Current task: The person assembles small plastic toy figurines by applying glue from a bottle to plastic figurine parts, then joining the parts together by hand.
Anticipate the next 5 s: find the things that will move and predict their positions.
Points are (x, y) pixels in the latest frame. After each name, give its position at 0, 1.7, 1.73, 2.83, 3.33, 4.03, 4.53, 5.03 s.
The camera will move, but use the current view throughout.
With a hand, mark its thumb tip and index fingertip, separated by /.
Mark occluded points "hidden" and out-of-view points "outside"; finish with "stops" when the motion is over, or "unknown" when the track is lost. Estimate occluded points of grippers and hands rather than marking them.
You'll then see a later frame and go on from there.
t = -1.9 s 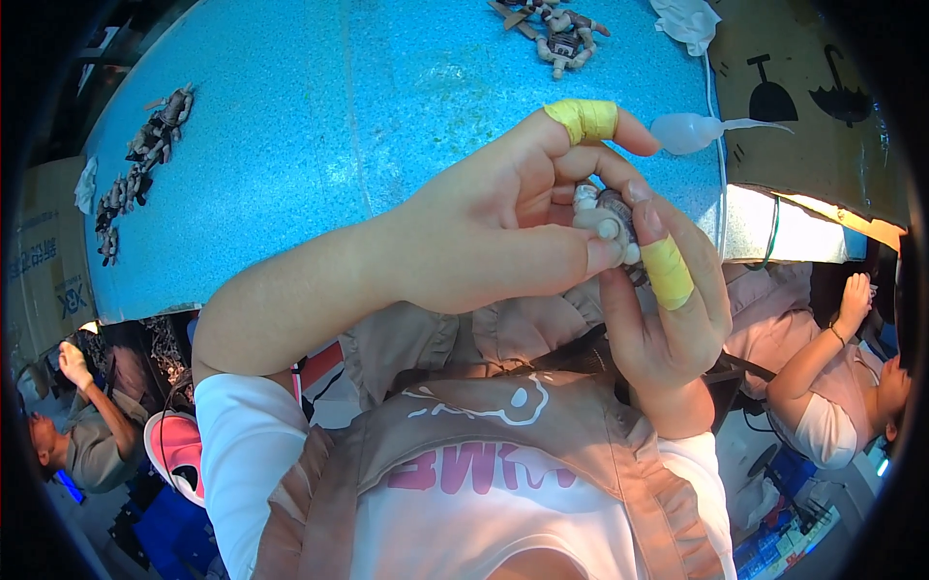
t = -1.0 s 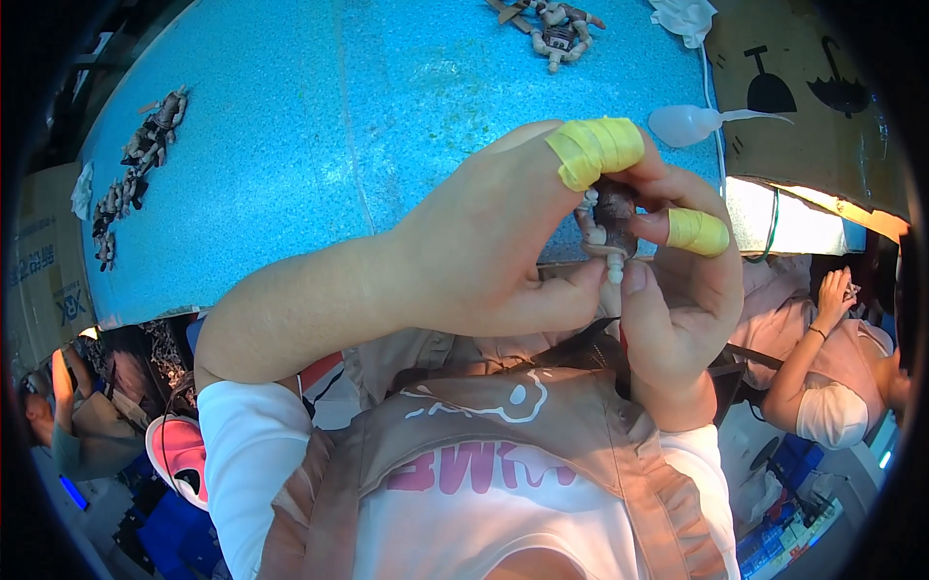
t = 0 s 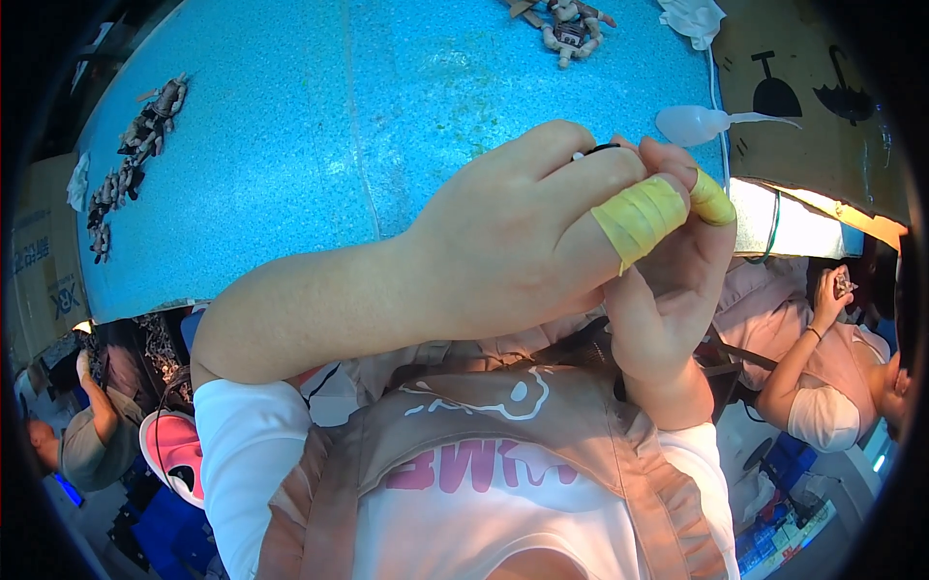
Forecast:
brown and beige toy figurine: (598, 152) (503, 153) (503, 151) (613, 182) (609, 176) (286, 12) (184, 63) (184, 63)
brown and beige toy figurine: hidden outside outside outside outside outside outside (576, 87)
white glue bottle with long nozzle: (690, 125) (690, 125) (690, 125) (676, 127) (673, 130) (668, 130) (688, 123) (718, 173)
left hand: (599, 262)/(667, 198) (557, 200)/(560, 79) (558, 200)/(561, 78) (604, 183)/(620, 88) (594, 153)/(615, 86) (308, 6)/outside outside (602, 107)/(587, 55)
right hand: (611, 260)/(668, 166) (666, 222)/(742, 181) (661, 214)/(739, 175) (662, 135)/(701, 93) (662, 138)/(693, 95) (654, 138)/(682, 98) (669, 131)/(700, 93) (696, 178)/(724, 152)

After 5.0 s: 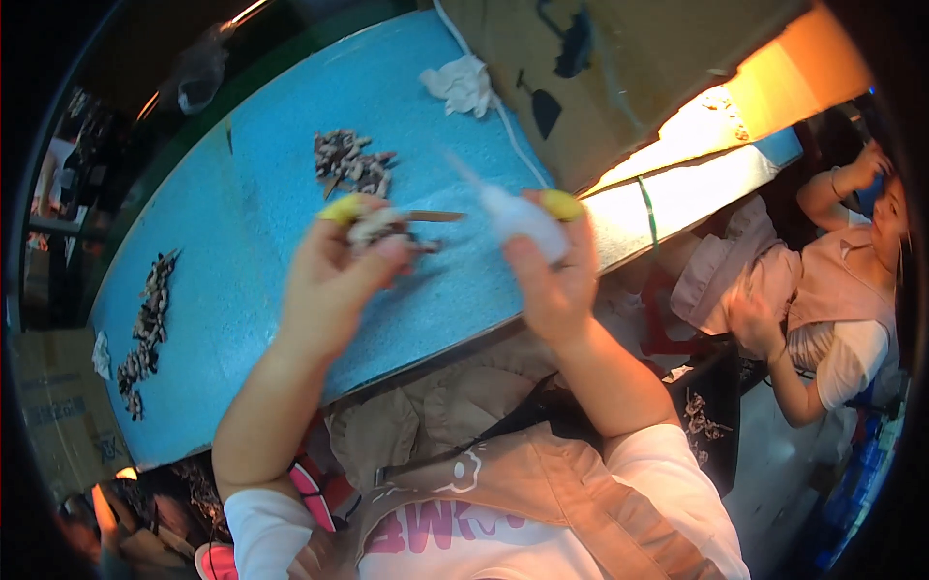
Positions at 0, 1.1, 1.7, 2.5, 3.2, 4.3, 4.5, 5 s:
brown and beige toy figurine: (380, 235) (424, 254) (425, 256) (427, 254) (435, 255) (396, 265) (407, 262) (434, 272)
white glue bottle with long nozzle: (525, 226) (523, 373) (535, 372) (543, 365) (538, 362) (478, 190) stops
left hand: (396, 242)/(384, 201) (440, 269)/(424, 236) (441, 268)/(423, 233) (440, 275)/(429, 236) (444, 280)/(433, 232) (404, 275)/(394, 235) (412, 272)/(403, 232) (440, 290)/(437, 242)
right hand: (508, 244)/(534, 199) (512, 406)/(547, 377) (531, 390)/(562, 386) (542, 385)/(559, 377) (539, 385)/(549, 369) (610, 197)/(629, 181) (626, 127)/(631, 115) (646, 229)/(651, 219)

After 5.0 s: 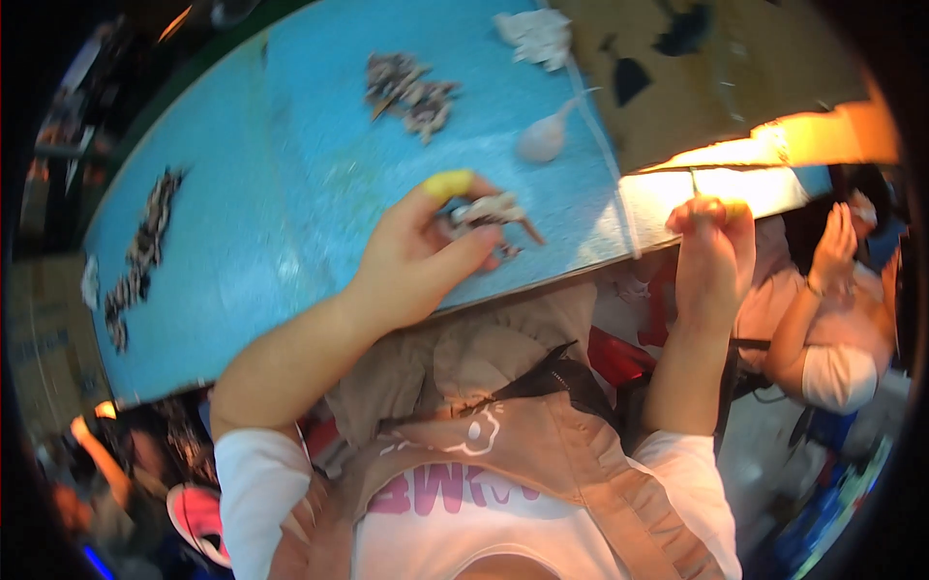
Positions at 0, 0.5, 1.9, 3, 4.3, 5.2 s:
brown and beige toy figurine: (483, 216) (511, 227) (507, 235) (516, 257) (509, 231) (503, 216)
small beige plastic collar piece: (703, 215) (581, 230) (549, 224) (534, 243) (532, 227) (499, 196)
left hand: (488, 235)/(490, 186) (505, 252)/(511, 208) (504, 260)/(517, 215) (490, 277)/(519, 226) (506, 257)/(518, 212) (497, 268)/(499, 187)
right hand: (697, 215)/(702, 207) (590, 238)/(589, 210) (545, 249)/(562, 221) (536, 272)/(537, 254) (533, 266)/(545, 222) (502, 291)/(523, 189)

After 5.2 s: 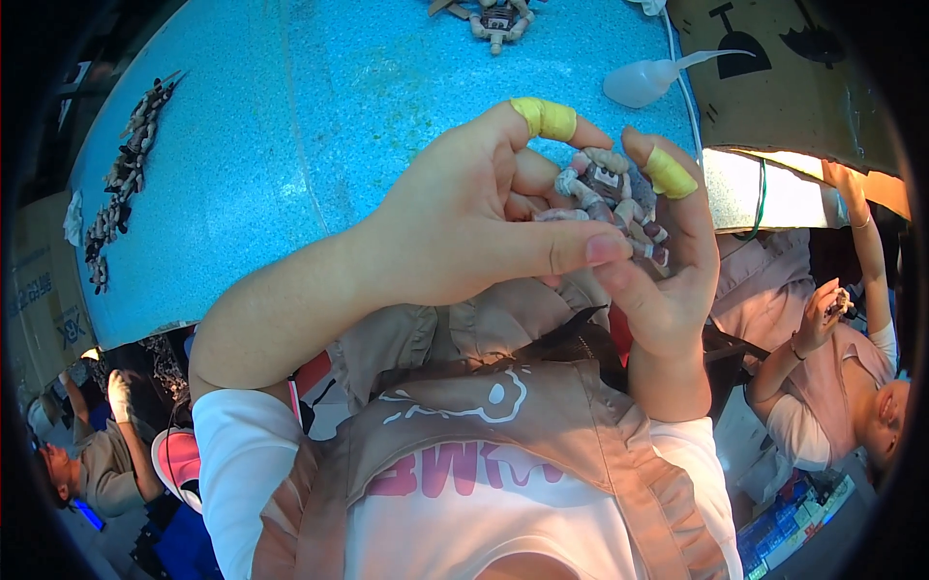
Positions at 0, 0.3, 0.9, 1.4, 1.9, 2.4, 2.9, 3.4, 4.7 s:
brown and beige toy figurine: (607, 186) (605, 200) (599, 213) (594, 221) (598, 212) (619, 243) (607, 231) (602, 240) (164, 130)
white glue bottle with long nozzle: (639, 83) (639, 83) (639, 83) (639, 83) (639, 83) (639, 83) (639, 83) (639, 83) (632, 106)
small beige plastic collar piece: (607, 159) (610, 179) (615, 255) (586, 252) (590, 271) (592, 272) (593, 272) (588, 277) hidden
left hand: (595, 252)/(601, 145) (596, 275)/(602, 154) (605, 278)/(606, 114) (585, 287)/(619, 136) (575, 277)/(649, 162) (571, 270)/(653, 223) (568, 275)/(652, 210) (564, 278)/(650, 215) (224, 41)/(194, 16)
right hand: (587, 276)/(630, 157) (579, 292)/(630, 173) (603, 260)/(628, 212) (596, 265)/(610, 222) (588, 286)/(628, 203) (600, 280)/(646, 186) (617, 272)/(638, 192) (599, 276)/(622, 230) (623, 116)/(644, 86)

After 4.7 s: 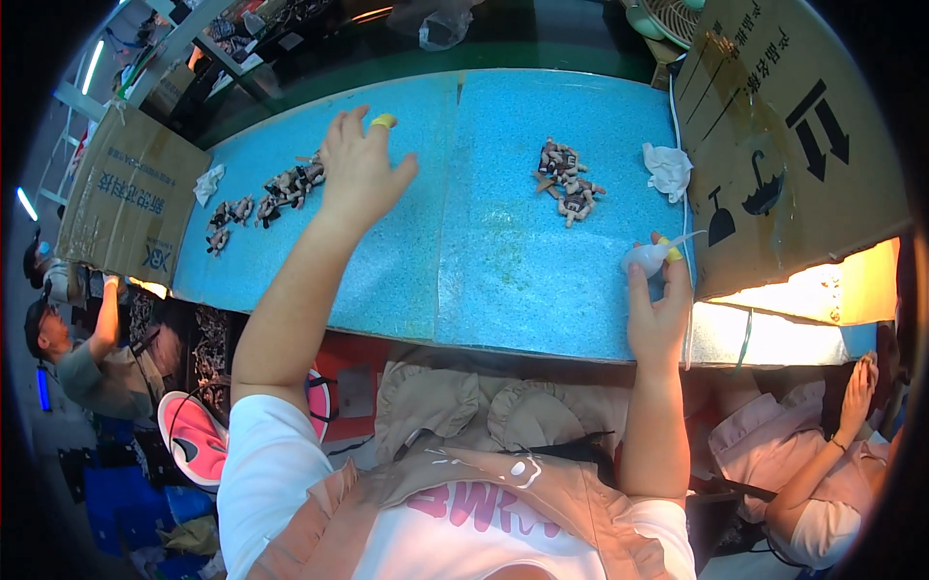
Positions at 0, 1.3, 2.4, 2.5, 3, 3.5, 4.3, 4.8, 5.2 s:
brown and beige toy figurine: (560, 161) (604, 273) (609, 283) stops
white glue bottle with long nozzle: (646, 260) (671, 399) (623, 388) (626, 390) (626, 394) (630, 398) (639, 399) stops
left hand: (408, 147)/(396, 118) (595, 295)/(600, 250) (594, 308)/(600, 261) (594, 307)/(600, 261) (593, 306)/(600, 263) stops
right hand: (637, 265)/(654, 243) (668, 423)/(713, 390) (618, 420)/(661, 413) (618, 420)/(660, 414) (615, 409)/(649, 409) (616, 419)/(645, 424) (624, 432)/(664, 429) (621, 428)/(648, 422) (636, 431)/(661, 423)

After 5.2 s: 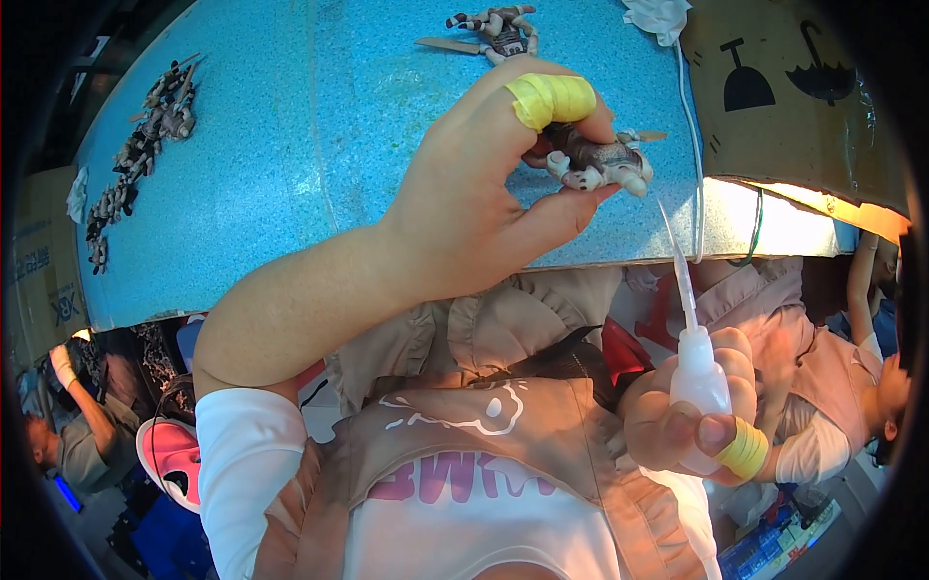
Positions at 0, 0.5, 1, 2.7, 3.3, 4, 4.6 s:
brown and beige toy figurine: (602, 161) (606, 165) (604, 165) (574, 156) (583, 144) (558, 171) (563, 172)
white glue bottle with long nozzle: (700, 390) (694, 391) (690, 388) (634, 104) stops
left hand: (573, 192)/(596, 132) (582, 202)/(593, 131) (587, 209)/(595, 129) (573, 176)/(573, 130) (590, 166)/(583, 121) (559, 184)/(563, 139) (566, 189)/(566, 140)
right hand: (683, 434)/(714, 414) (676, 423)/(692, 413) (668, 406)/(690, 403) (756, 151)/(748, 148) (765, 176)/(767, 166) (754, 121)/(757, 118) (803, 163)/(803, 142)

